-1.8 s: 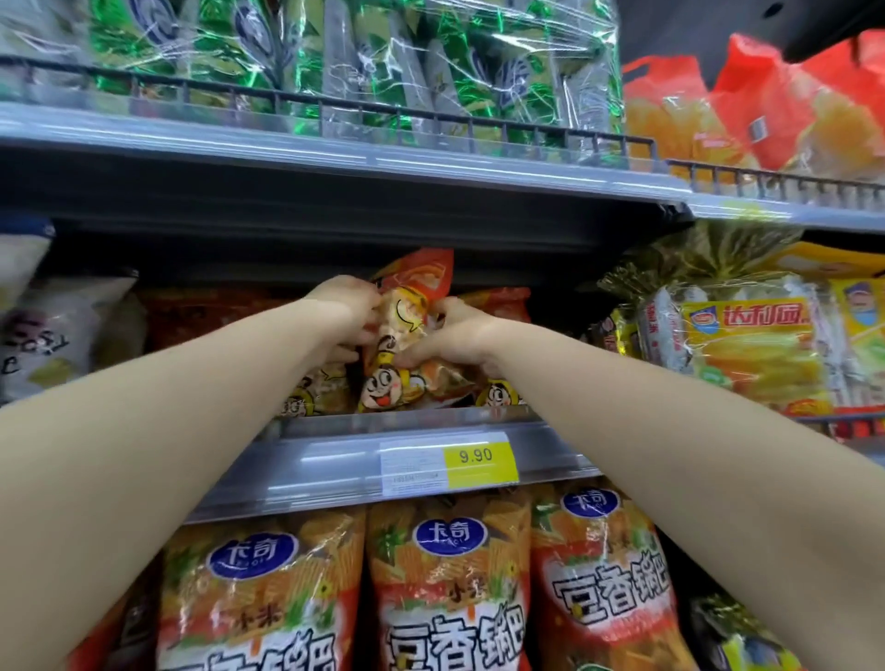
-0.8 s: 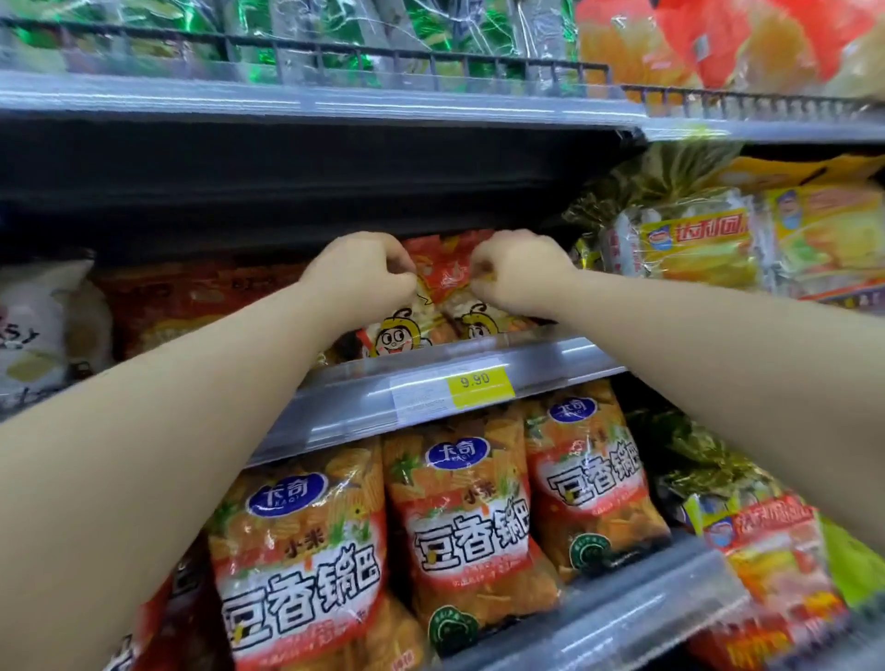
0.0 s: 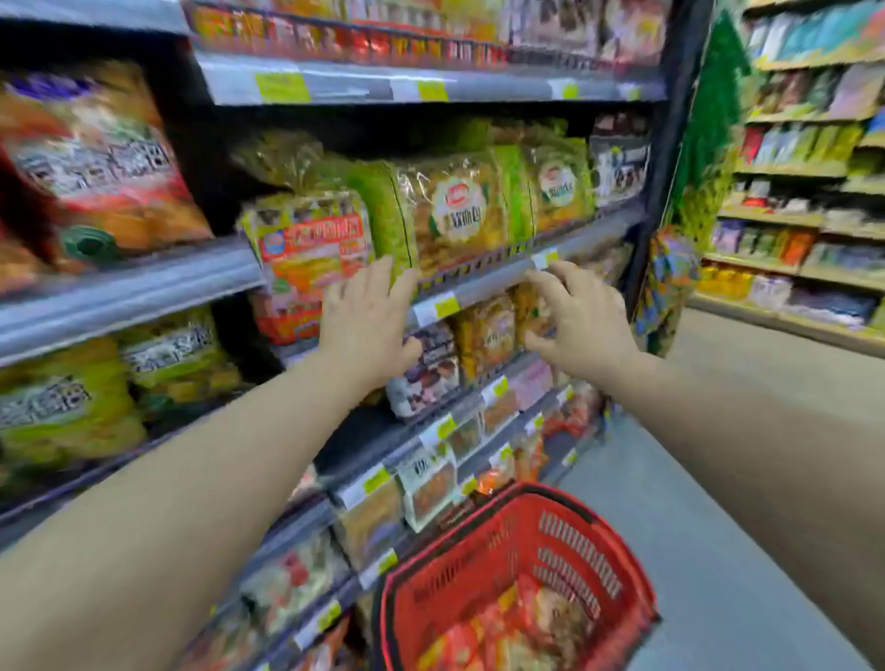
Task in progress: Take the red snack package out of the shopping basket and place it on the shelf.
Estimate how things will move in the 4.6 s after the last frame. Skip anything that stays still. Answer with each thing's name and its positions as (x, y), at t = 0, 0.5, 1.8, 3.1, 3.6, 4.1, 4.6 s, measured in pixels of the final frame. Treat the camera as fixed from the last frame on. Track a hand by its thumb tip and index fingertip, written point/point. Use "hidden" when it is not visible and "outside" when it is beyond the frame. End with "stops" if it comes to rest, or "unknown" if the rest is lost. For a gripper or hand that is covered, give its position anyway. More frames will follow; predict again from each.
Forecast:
red snack bag with yellow mascot: (506, 639) (506, 639) (514, 659) (501, 542) (584, 462) hidden hidden
red snack bag with yellow mascot: (553, 618) (553, 618) (535, 606) (570, 522) (600, 383) (325, 250) outside
left hand: (419, 337)/(410, 266) (471, 542)/(449, 484) (522, 651)/outside (495, 571)/(491, 564) (482, 484)/(473, 475) unknown
right hand: (524, 331)/(531, 274) (580, 492)/(583, 446) (539, 617)/(536, 592) (579, 537)/(571, 491) (594, 396)/(591, 334) (332, 281)/(356, 152) outside

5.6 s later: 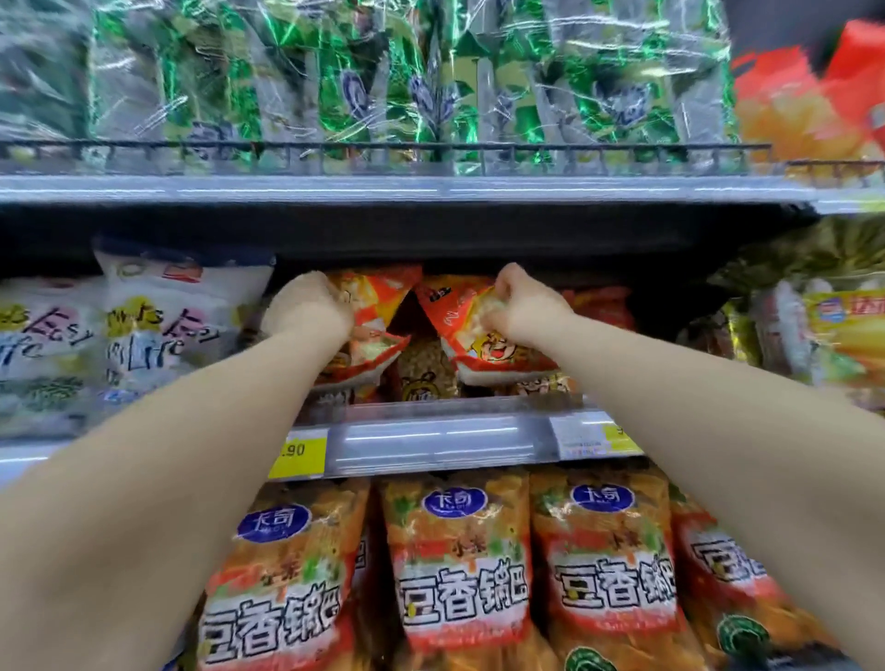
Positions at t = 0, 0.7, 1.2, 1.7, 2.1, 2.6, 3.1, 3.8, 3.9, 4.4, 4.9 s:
red snack bag with yellow mascot: (362, 325) (354, 338) (386, 346) (362, 375) (338, 343) (322, 362) (349, 356) (346, 384) (346, 384) hidden hidden
red snack bag with yellow mascot: (484, 329) (441, 355) (468, 373) (468, 373) (468, 373) (468, 373) (431, 357) (436, 360) (436, 360) (436, 360) hidden
left hand: (340, 295)/(332, 295) (339, 318)/(328, 308) (373, 294)/(375, 320) (300, 325)/(308, 346) (293, 350)/(284, 364) (306, 359)/(294, 363) (356, 406)/(372, 378) (417, 363)/(417, 354) (474, 340)/(472, 339) (871, 497)/(846, 421) outside
right hand: (488, 308)/(498, 293) (441, 364)/(437, 347) (366, 345)/(381, 318) (389, 396)/(371, 359) (374, 374)/(352, 346) (388, 378)/(362, 339) (470, 380)/(439, 341) (473, 366)/(488, 350) (508, 360)/(531, 343) outside unknown

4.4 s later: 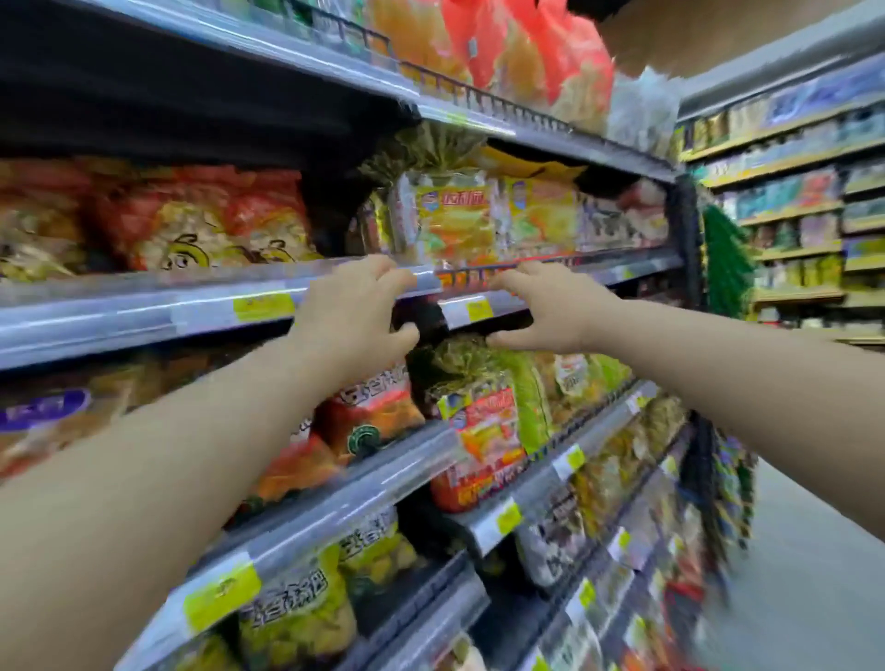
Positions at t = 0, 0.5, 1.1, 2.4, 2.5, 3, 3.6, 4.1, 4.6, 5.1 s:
red snack bag with boy mascot: hidden outside outside outside outside outside outside outside (709, 548) (487, 421)
red snack bag with boy mascot: hidden outside outside outside outside outside outside (777, 667) (736, 477) (594, 354)
left hand: (416, 323)/(412, 275) (658, 558)/(624, 514) outside outside outside outside outside outside (725, 568)/(633, 517) (484, 468)/(433, 402)
right hand: (485, 336)/(488, 278) (786, 537)/(746, 469) outside/(783, 664) outside outside outside outside outside (749, 487)/(731, 469) (614, 371)/(603, 342)

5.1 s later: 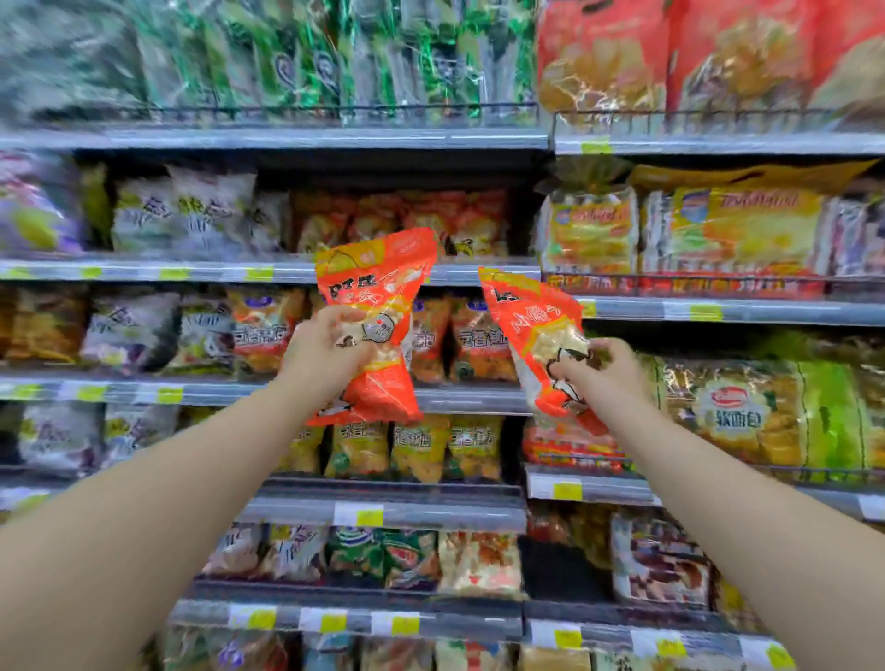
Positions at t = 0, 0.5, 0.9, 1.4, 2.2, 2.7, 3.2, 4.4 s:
red snack bag with boy mascot: (373, 327) (351, 243) (384, 216) (398, 217) (413, 219) (410, 223) (389, 221) hidden
red snack bag with boy mascot: (543, 346) (460, 250) (462, 225) (468, 219) (457, 230) (457, 230) (455, 234) hidden
left hand: (372, 344)/(367, 316) (352, 244)/(350, 230) (380, 202)/(381, 197) (394, 210)/(393, 203) (422, 214)/(415, 212) (427, 256)/(416, 222) (452, 250)/(449, 227) outside
right hand: (551, 361)/(581, 346) (471, 260)/(497, 235) (463, 216)/(480, 201) (462, 241)/(496, 213) (464, 232)/(464, 232) (467, 243)/(463, 231) (481, 245)/(498, 231) outside

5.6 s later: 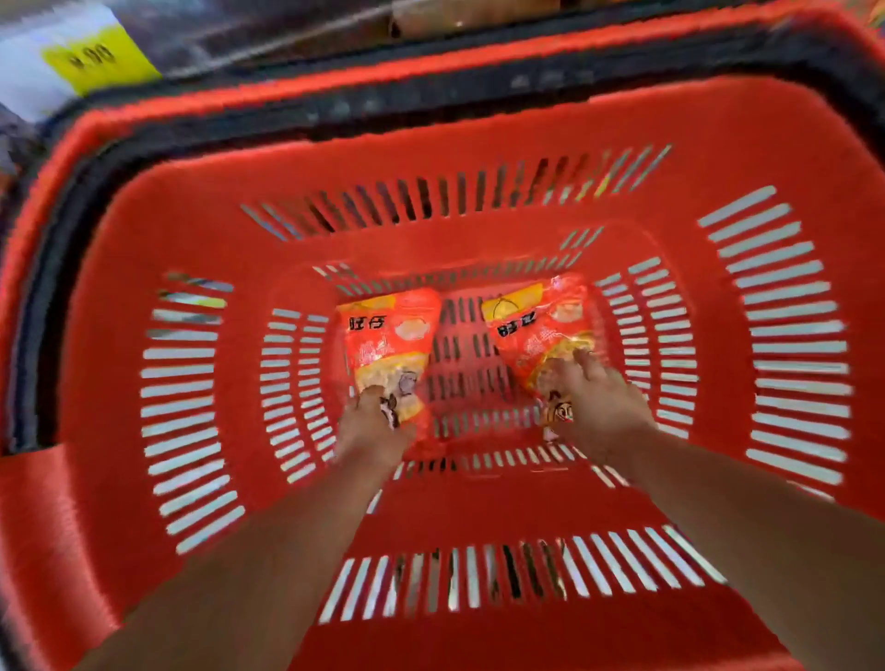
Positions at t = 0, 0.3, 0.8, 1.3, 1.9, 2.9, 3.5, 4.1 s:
red snack bag with boy mascot: (391, 362) (392, 362) (393, 364) (338, 322) hidden hidden hidden hidden
red snack bag with yellow mascot: (548, 346) (545, 345) (548, 373) (654, 440) hidden hidden hidden hidden
left hand: (411, 423)/(379, 389) (417, 397)/(356, 373) (406, 385)/(388, 387) (332, 371)/(289, 428) unknown
right hand: (552, 411)/(559, 355) (540, 392)/(561, 343) (533, 400)/(563, 360) (617, 442)/(626, 471) unknown

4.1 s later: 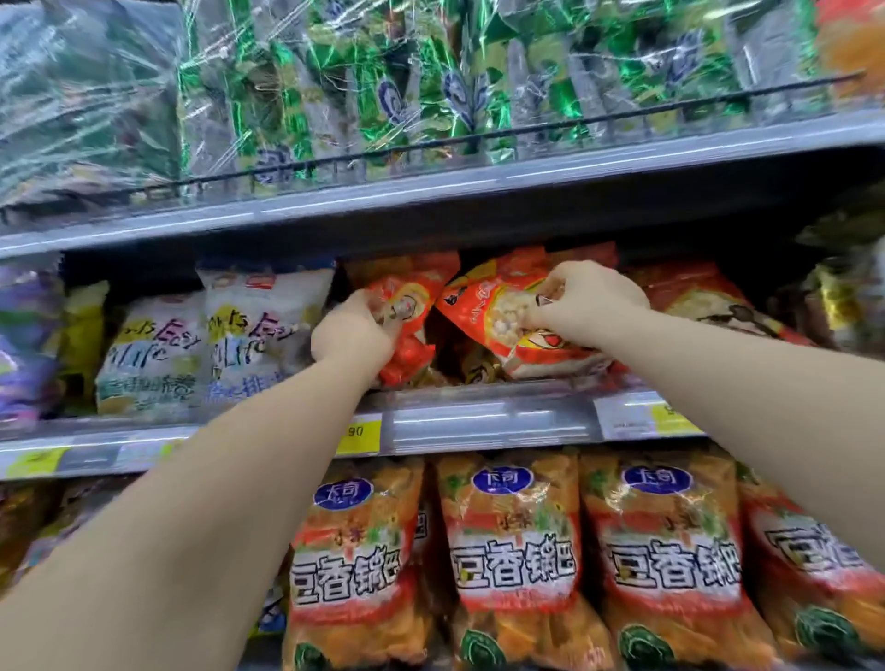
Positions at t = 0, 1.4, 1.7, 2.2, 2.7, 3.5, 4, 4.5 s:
red snack bag with boy mascot: (567, 260) (567, 260) (567, 260) (589, 319) (586, 316) (590, 326) (578, 312) (578, 312)
red snack bag with boy mascot: (705, 307) (705, 307) (705, 307) (701, 319) (690, 315) (700, 321) (673, 297) (673, 297)
red snack bag with boy mascot: (401, 315) (405, 334) (405, 326) stops
red snack bag with yellow mascot: (514, 315) (476, 339) (488, 313) (488, 313) (488, 313) (488, 313) (486, 337) (489, 339)
left hand: (399, 312)/(375, 307) (405, 385)/(416, 326) (447, 372)/(450, 318) (638, 373)/(629, 302) (625, 379)/(631, 299) (659, 358)/(619, 296) (472, 383)/(468, 350) (473, 390)/(484, 333)
right hand: (515, 311)/(536, 296) (487, 381)/(462, 329) (511, 344)/(509, 312) (732, 360)/(684, 302) (671, 367)/(655, 299) (694, 345)/(649, 300) (504, 372)/(484, 334) (500, 383)/(498, 354)

